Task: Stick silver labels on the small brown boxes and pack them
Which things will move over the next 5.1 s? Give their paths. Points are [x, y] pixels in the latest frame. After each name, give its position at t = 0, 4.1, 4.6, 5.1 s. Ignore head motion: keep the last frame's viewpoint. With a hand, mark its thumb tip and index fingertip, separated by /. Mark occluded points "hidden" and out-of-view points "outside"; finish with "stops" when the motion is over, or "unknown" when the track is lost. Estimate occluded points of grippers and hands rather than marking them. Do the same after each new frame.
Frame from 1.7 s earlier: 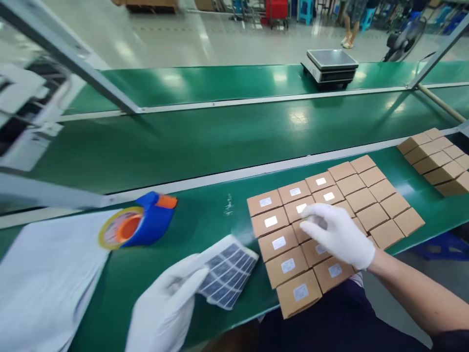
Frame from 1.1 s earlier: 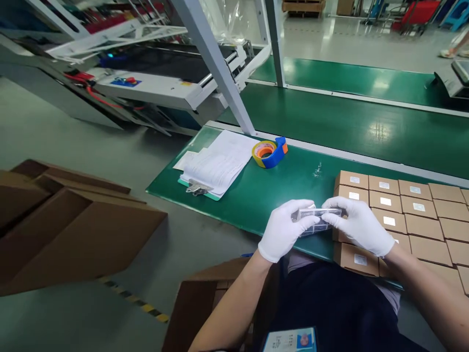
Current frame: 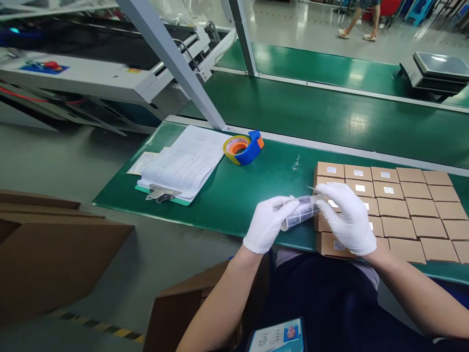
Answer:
small silver label: [313, 190] [412, 248] [407, 249] [405, 249]
right hand: [321, 202]/[311, 188] [418, 245]/[417, 255] [412, 246]/[412, 256] [427, 245]/[435, 257]

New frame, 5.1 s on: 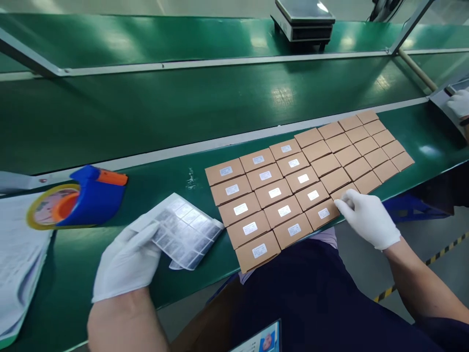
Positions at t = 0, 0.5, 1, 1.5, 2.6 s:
sheet of silver labels: hidden [155, 272] [127, 288] [150, 278] [154, 278]
right hand: [335, 201]/[342, 208] [170, 259]/[155, 240] [136, 277]/[146, 267] [156, 260]/[174, 254] [149, 262]/[47, 268]

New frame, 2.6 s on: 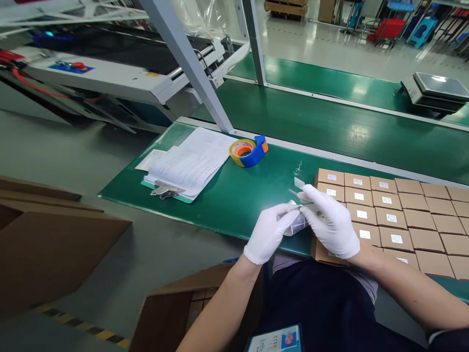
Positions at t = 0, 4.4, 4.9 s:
small silver label: [299, 183] [422, 213] [421, 216]
right hand: [308, 209]/[301, 185] [425, 211]/[425, 218] [418, 214]/[425, 218]

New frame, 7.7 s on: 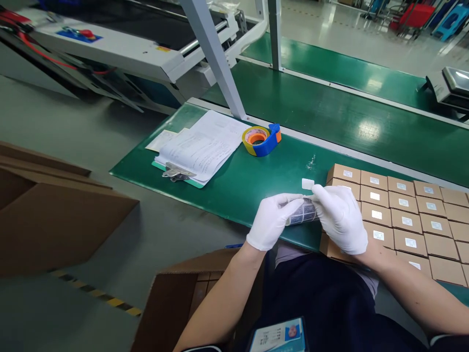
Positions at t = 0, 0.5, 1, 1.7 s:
sheet of silver labels: [302, 210] [295, 209] [300, 207] [271, 185]
small silver label: [308, 184] [298, 179] [307, 176] outside
left hand: [304, 199]/[305, 198] [308, 210]/[310, 196] [308, 205]/[306, 193] unknown
right hand: [319, 202]/[310, 185] [307, 204]/[304, 181] [312, 203]/[311, 180] outside

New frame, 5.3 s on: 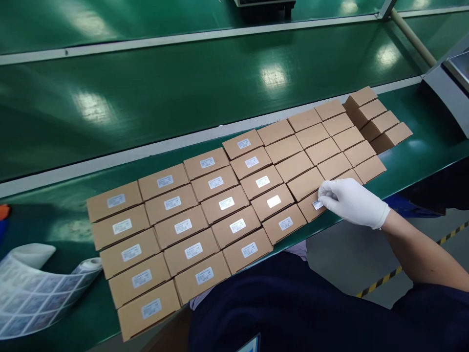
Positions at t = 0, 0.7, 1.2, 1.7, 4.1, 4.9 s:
row of small brown boxes: [262, 181] [262, 181] [262, 181] [246, 192] outside hidden
right hand: [323, 199]/[324, 206] [320, 196]/[334, 193] [254, 261]/[265, 214] [235, 254]/[245, 215] outside [180, 330]/[131, 334]

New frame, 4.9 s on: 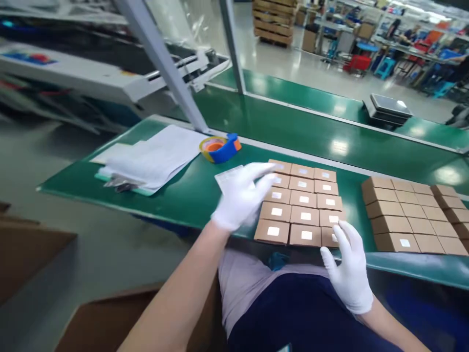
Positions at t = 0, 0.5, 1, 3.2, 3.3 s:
row of small brown boxes: [331, 202] [337, 198] [229, 171] outside outside
left hand: [271, 178]/[273, 172] [337, 168]/[322, 177] unknown
right hand: [322, 249]/[332, 226] [340, 222]/[357, 210] [258, 253]/[286, 194] [233, 332]/[216, 320] [260, 302]/[242, 288]

